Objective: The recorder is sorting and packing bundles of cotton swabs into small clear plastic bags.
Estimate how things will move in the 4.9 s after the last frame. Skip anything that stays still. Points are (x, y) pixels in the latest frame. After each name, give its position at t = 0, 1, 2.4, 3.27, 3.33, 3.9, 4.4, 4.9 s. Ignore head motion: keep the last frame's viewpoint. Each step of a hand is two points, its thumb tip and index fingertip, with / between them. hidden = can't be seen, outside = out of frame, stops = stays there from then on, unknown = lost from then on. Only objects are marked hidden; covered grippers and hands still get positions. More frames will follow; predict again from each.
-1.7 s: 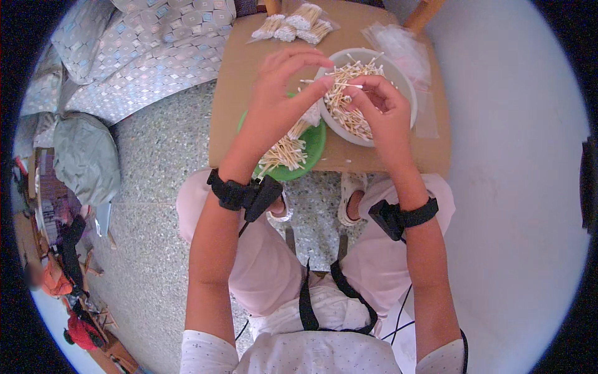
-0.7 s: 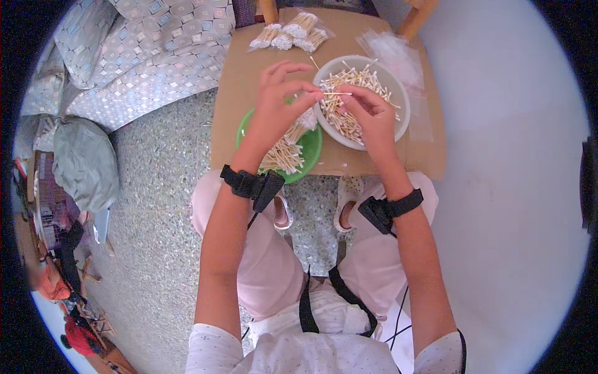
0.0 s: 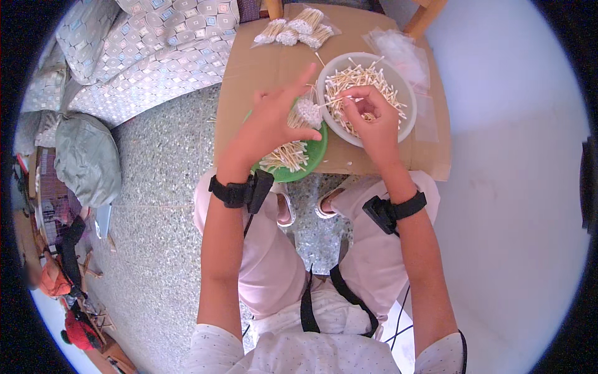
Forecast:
clear plastic bag of cotton swabs: (305, 113) (304, 116) (303, 123) (302, 125) (303, 124) (303, 126) (303, 125) (309, 106)
wooden cotton swab: (333, 101) (323, 112) (328, 109) hidden hidden hidden hidden hidden
left hand: (318, 135)/(313, 68) (303, 133)/(311, 75) (311, 108)/(312, 89) (312, 108)/(312, 88) (312, 108)/(312, 88) (312, 107)/(313, 89) (314, 110)/(313, 91) (298, 73)/(299, 59)
right hand: (342, 103)/(342, 96) (330, 116)/(327, 105) (332, 111)/(333, 100) (325, 121)/(325, 114) (325, 122)/(324, 115) (327, 123)/(326, 117) (324, 128)/(325, 117) (323, 118)/(343, 74)

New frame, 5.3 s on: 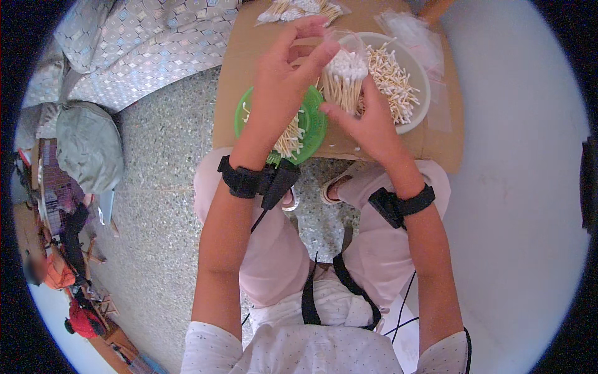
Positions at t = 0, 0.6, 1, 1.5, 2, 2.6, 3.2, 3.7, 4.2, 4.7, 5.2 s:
clear plastic bag of cotton swabs: (344, 79) (359, 82) (304, 86) (303, 91) (313, 100) stops
wooden cotton swab: hidden hidden hidden hidden (359, 67) (333, 67) (331, 54) (345, 59) (355, 68) (343, 63) (349, 63)
left hand: (334, 49)/(326, 28) (365, 76)/(343, 30) (311, 77)/(305, 25) (303, 99)/(318, 36) (318, 91)/(341, 60) (335, 74)/(332, 64) (334, 62)/(329, 58) (324, 52)/(329, 58) (344, 78)/(341, 73) (334, 71)/(329, 66) (331, 66)/(332, 56)
right hand: (319, 114)/(340, 66) (385, 83)/(353, 67) (376, 69)/(376, 56) (347, 99)/(350, 84) (357, 76)/(361, 69) (355, 75)/(355, 67) (347, 76)/(344, 75) (358, 75)/(361, 70) (364, 71)/(360, 57) (362, 68)/(361, 59) (362, 69)/(357, 61)

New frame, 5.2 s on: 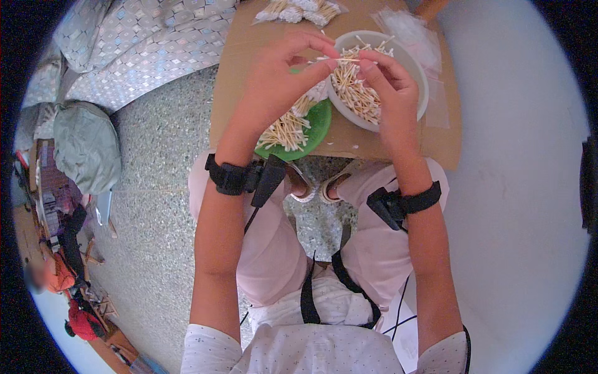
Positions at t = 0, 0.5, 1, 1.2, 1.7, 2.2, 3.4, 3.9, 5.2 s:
wooden cotton swab: (347, 60) (355, 62) (327, 72) (327, 69) (329, 73) hidden hidden hidden hidden
wooden cotton swab: hidden hidden hidden hidden hidden hidden hidden (371, 65) (326, 64)
left hand: (329, 63)/(330, 53) (336, 67)/(334, 61) (310, 109)/(323, 49) (312, 107)/(321, 48) (315, 107)/(326, 58) (316, 109)/(324, 60) (281, 48)/(303, 33) (323, 75)/(327, 56) (328, 65)/(325, 63)
right hand: (359, 66)/(355, 58) (363, 65)/(357, 56) (324, 80)/(326, 70) (322, 76)/(325, 61) (326, 79)/(334, 67) (322, 90)/(322, 81) (363, 93)/(365, 82) (368, 71)/(373, 68) (336, 92)/(338, 87)

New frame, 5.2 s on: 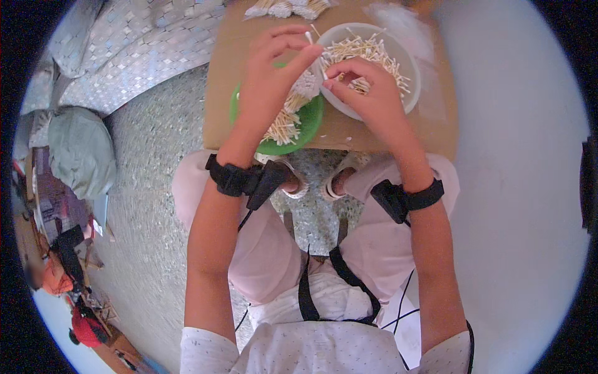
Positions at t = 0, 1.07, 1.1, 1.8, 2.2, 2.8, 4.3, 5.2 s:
wooden cotton swab: (317, 56) (349, 65) (347, 65) (330, 58) (338, 55) (330, 71) (322, 76) (317, 81)
left hand: (318, 57)/(315, 55) (333, 79)/(331, 71) (336, 83)/(334, 76) (322, 64)/(316, 57) (321, 65)/(327, 59) (321, 110)/(310, 33) (309, 105)/(311, 46) (311, 106)/(313, 49)
right hand: (328, 84)/(330, 79) (360, 58)/(357, 54) (359, 59)/(356, 55) (348, 66)/(344, 57) (353, 62)/(347, 51) (343, 68)/(340, 61) (328, 75)/(329, 71) (321, 82)/(325, 77)

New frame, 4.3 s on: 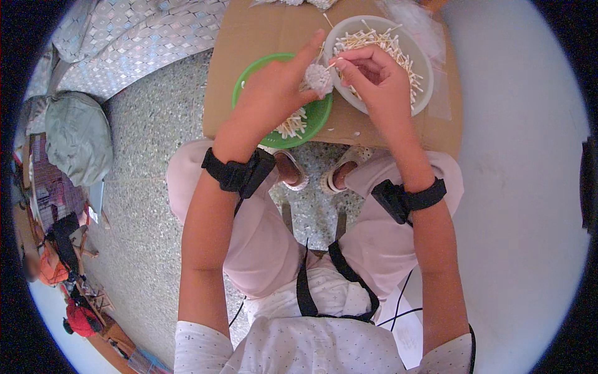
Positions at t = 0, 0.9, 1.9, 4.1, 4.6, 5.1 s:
clear plastic bag of cotton swabs: (315, 79) (315, 81) (310, 86) (311, 80) (354, 63) (378, 75)
wooden cotton swab: hidden hidden hidden (285, 101) (386, 33) (389, 29)
left hand: (316, 95)/(322, 34) (318, 95)/(323, 37) (291, 46)/(281, 31) (287, 102)/(300, 69) (317, 81)/(328, 50) (355, 100)/(364, 61)
right hand: (338, 64)/(339, 61) (330, 71)/(335, 66) (366, 83)/(366, 72) (308, 96)/(310, 90) (395, 43)/(378, 48) (419, 43)/(398, 50)

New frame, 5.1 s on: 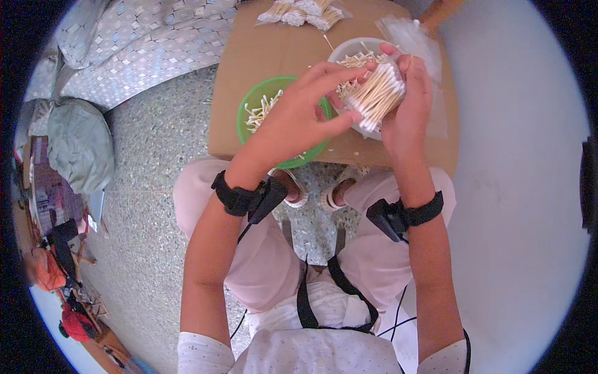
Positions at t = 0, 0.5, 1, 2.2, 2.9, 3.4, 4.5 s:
clear plastic bag of cotton swabs: (377, 93) (373, 104) (364, 107) (351, 119) (348, 120) (350, 124) (355, 120)
wooden cotton swab: (387, 47) (390, 43) (385, 50) (350, 51) (336, 51) (329, 58) (332, 69)
left hand: (354, 119)/(362, 80) (359, 132)/(388, 91) (354, 132)/(388, 84) (344, 93)/(348, 93) (339, 98)/(347, 92) (342, 101)/(339, 93) (314, 55)/(318, 56)
right hand: (416, 61)/(396, 68) (399, 67)/(376, 64) (390, 68)/(372, 63) (364, 73)/(345, 71) (352, 72)/(339, 79) (350, 74)/(339, 84) (368, 71)/(353, 78)

